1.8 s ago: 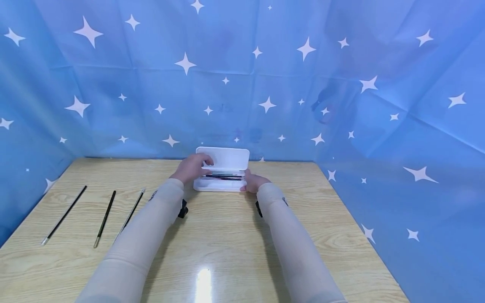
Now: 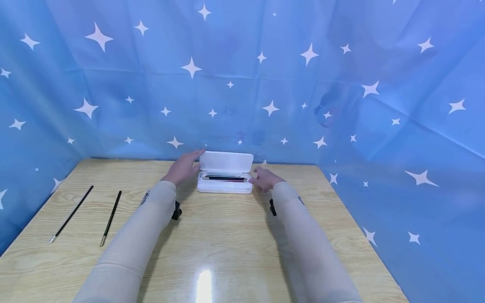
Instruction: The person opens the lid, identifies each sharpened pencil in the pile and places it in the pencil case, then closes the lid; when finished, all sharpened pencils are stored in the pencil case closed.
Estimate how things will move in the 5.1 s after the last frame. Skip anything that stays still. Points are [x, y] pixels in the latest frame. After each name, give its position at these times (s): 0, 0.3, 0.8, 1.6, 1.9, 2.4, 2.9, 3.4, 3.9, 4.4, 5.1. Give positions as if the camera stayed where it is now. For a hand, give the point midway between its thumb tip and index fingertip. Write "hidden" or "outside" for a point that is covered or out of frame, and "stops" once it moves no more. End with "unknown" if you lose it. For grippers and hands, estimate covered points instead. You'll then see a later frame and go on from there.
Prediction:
left hand: [209, 157] [208, 158] [211, 157] [210, 163] [210, 164] [210, 167] [210, 171] [210, 172] [209, 174] stops
right hand: [257, 173] [257, 159] [255, 158] [255, 165] [255, 166] [254, 170] [252, 176] [250, 175] stops

